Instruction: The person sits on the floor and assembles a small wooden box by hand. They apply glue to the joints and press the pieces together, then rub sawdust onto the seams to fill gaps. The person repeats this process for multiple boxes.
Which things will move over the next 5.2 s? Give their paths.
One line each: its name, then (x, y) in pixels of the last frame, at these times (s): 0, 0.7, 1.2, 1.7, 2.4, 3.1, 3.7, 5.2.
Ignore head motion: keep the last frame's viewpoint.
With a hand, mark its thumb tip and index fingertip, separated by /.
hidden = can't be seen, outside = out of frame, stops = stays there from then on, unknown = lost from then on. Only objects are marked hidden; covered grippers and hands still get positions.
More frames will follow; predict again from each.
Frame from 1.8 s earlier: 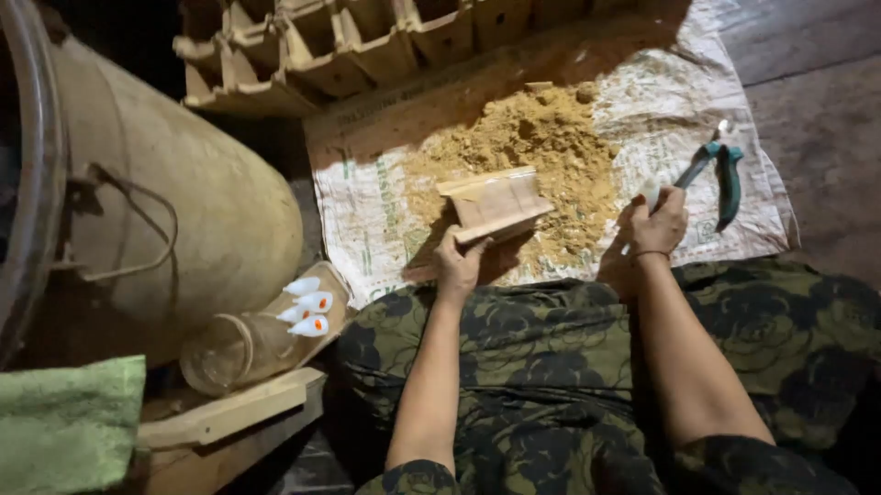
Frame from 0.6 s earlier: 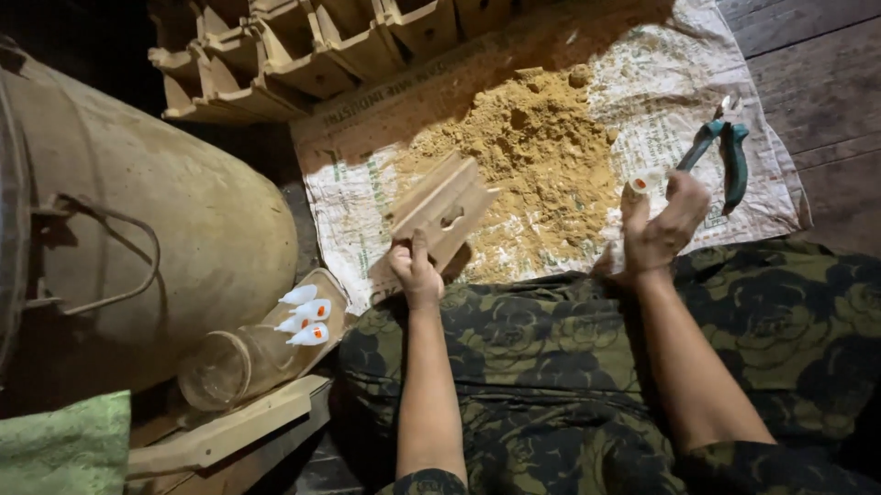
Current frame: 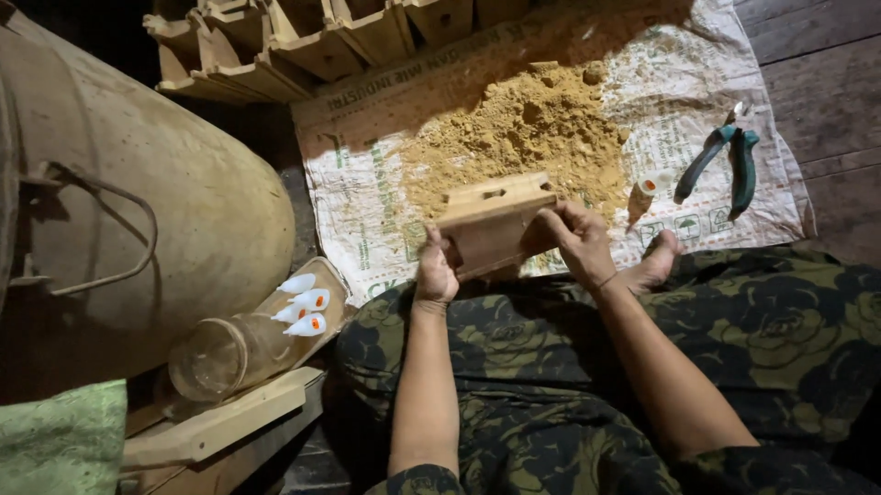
small wooden box: (496, 224) (471, 221) (483, 221) (491, 226) stops
left hand: (431, 218)/(459, 210) (454, 226)/(427, 244) (462, 220)/(427, 247) (473, 220)/(436, 245) (475, 229)/(468, 253) (473, 230)/(468, 252) (472, 231)/(466, 246) (473, 248)/(468, 237)
right hand: (532, 212)/(529, 219) (564, 194)/(569, 183) (538, 171)/(544, 171) (548, 205)/(551, 197) (539, 205)/(541, 191) (531, 216)/(535, 189) (545, 194)/(542, 187) (528, 212)/(539, 184)

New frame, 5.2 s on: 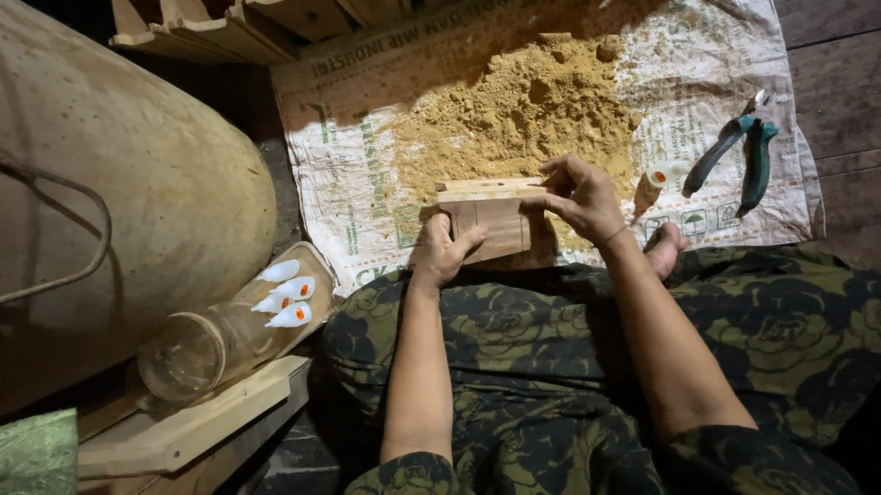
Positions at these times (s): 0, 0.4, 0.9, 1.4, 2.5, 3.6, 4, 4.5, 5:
left hand: (468, 236)/(463, 223) (472, 232)/(464, 239) (472, 228)/(456, 250) (471, 231)/(468, 230) (475, 233)/(468, 229) (487, 235)/(473, 226) (488, 234)/(470, 230) (486, 235)/(470, 233) (486, 232)/(462, 246)
right hand: (530, 202)/(544, 171) (527, 190)/(541, 166) (582, 174)/(580, 179) (503, 207)/(509, 193) (555, 152)/(564, 130) (504, 215)/(513, 182) (502, 234)/(506, 205) (501, 218)/(506, 183) (494, 222)/(501, 187)

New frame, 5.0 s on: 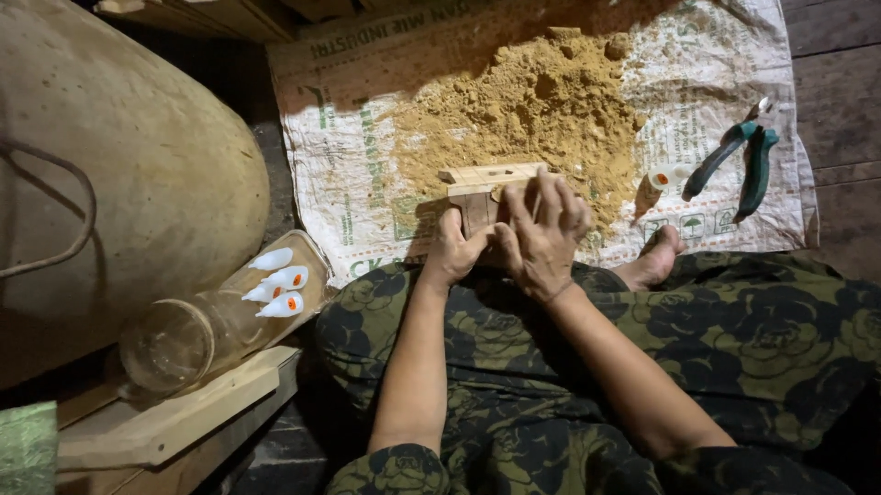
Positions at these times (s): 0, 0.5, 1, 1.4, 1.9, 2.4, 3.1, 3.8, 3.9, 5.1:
left hand: (487, 230)/(462, 243) (483, 229)/(459, 239) (480, 220)/(459, 236) (489, 227)/(459, 237) (485, 231)/(467, 237) (485, 229)/(471, 242) (471, 230)/(458, 238) (493, 231)/(481, 223) (493, 231)/(478, 227) (503, 229)/(473, 229)
right hand: (497, 221)/(506, 185) (482, 232)/(487, 198) (480, 226)/(481, 195) (524, 209)/(525, 199) (495, 217)/(500, 184) (488, 208)/(487, 191) (498, 163)/(494, 151) (577, 142)/(586, 144) (533, 162)/(539, 161) (514, 143)/(518, 138)

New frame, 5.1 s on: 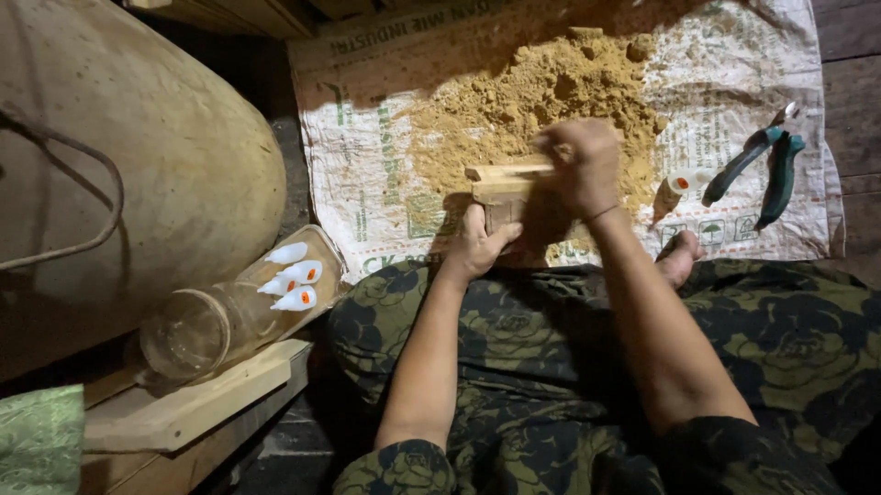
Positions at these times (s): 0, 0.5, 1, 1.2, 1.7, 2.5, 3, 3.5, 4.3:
left hand: (519, 229)/(488, 228) (515, 230)/(488, 231) (497, 230)/(486, 232) (492, 236)/(493, 224) (496, 235)/(490, 230) (501, 227)/(484, 228) stops
right hand: (533, 143)/(538, 137) (617, 160)/(618, 157) (519, 175)/(525, 171) (500, 199)/(507, 174) (503, 173)/(505, 164) (519, 213)/(544, 159) (529, 190)/(527, 161) (608, 175)/(604, 165) (545, 216)/(549, 189)

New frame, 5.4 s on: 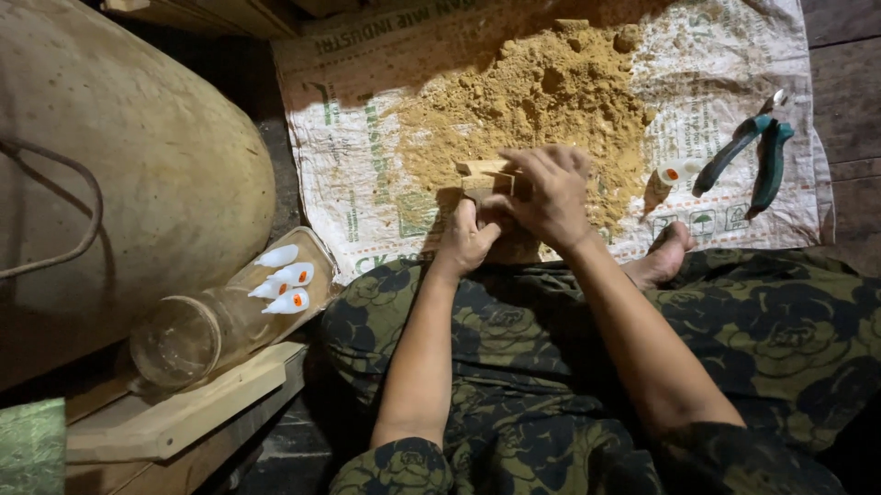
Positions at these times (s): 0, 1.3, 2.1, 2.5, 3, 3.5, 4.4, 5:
left hand: (488, 230)/(475, 235) (498, 227)/(479, 216) (495, 225)/(477, 214) (493, 226)/(477, 210) (496, 224)/(479, 213) (496, 224)/(481, 215) (491, 224)/(477, 220) (503, 215)/(490, 179)
right hand: (498, 202)/(499, 155) (590, 183)/(595, 180) (567, 185)/(578, 160) (562, 180)/(573, 154) (576, 169)/(586, 136) (566, 153)/(575, 142) (494, 205)/(492, 187) (489, 155)/(478, 152)

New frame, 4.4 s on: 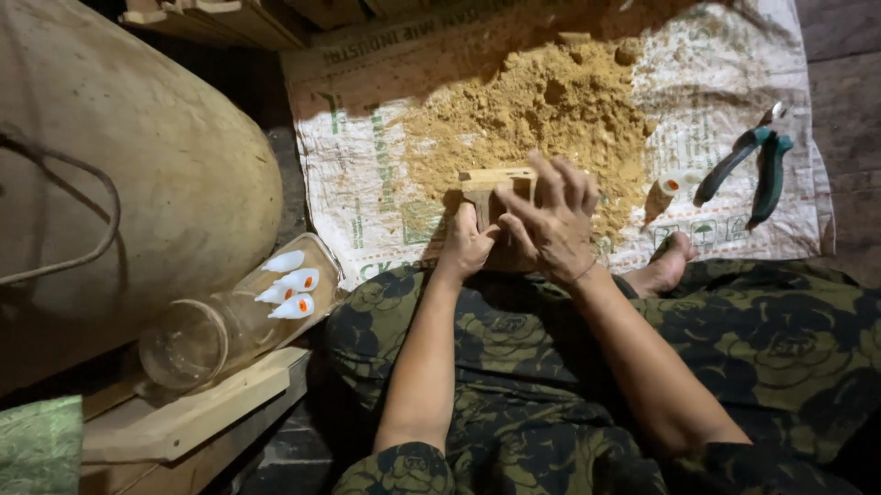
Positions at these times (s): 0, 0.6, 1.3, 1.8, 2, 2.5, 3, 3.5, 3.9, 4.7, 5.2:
small wooden box: (512, 208) (519, 206) (528, 218) (536, 230) (534, 224) (536, 223) (536, 222) (537, 221) stops
small white glue bottle: (663, 193) (663, 193) (663, 193) (641, 221) (582, 266) (564, 278) (560, 274) (563, 275) (560, 274) (538, 233) (527, 223)
left hand: (496, 230)/(483, 226) (508, 221)/(496, 185) (514, 247)/(497, 229) (520, 250)/(492, 220) (527, 259)/(497, 226) (540, 262)/(503, 230) (527, 255)/(506, 241) (533, 252)/(504, 230) (529, 259)/(498, 227) (509, 233)/(501, 219) (480, 235)/(476, 227)
right hand: (500, 210)/(498, 193) (495, 162)/(485, 159) (665, 187)/(721, 170) (641, 221)/(642, 220) (575, 274)/(584, 260) (564, 286)/(564, 266) (564, 286)/(559, 265) (564, 284)/(565, 266) (559, 286)/(560, 268) (538, 244)/(543, 226) (527, 231)/(531, 215)

